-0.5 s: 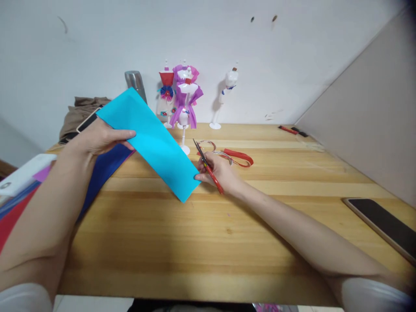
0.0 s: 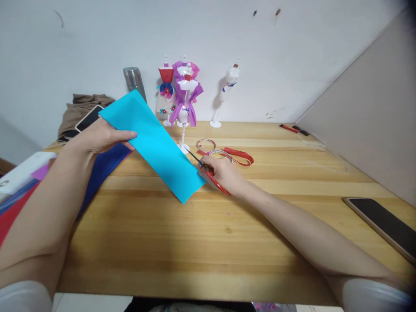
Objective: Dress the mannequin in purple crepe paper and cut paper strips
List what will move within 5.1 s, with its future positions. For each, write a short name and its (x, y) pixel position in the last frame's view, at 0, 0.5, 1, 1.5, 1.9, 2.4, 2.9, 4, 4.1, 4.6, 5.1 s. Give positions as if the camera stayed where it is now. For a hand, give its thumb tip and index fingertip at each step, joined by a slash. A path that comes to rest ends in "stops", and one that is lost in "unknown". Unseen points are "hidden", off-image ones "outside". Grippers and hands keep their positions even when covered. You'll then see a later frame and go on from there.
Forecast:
turquoise crepe paper sheet: (153, 143) (149, 141) (148, 139) (149, 140) (150, 142) (158, 142) (165, 132) (165, 140) (166, 140) (168, 142) (168, 143)
red and yellow handled scissors: (209, 172) (215, 168) (222, 171) (223, 172) (223, 174) (222, 170) (223, 161) (221, 164) stops
left hand: (142, 134)/(138, 123) (138, 132)/(135, 119) (135, 130)/(127, 114) (135, 129)/(130, 114) (135, 131)/(132, 114) (145, 135)/(140, 109) (171, 139)/(168, 122) stops
right hand: (198, 171)/(203, 173) (199, 173)/(203, 175) (217, 173)/(211, 184) (219, 174)/(210, 183) (218, 177)/(211, 186) (220, 167)/(209, 180) (214, 161)/(209, 170) (225, 151)/(206, 169) (226, 150)/(206, 171) (232, 144)/(215, 180) unknown

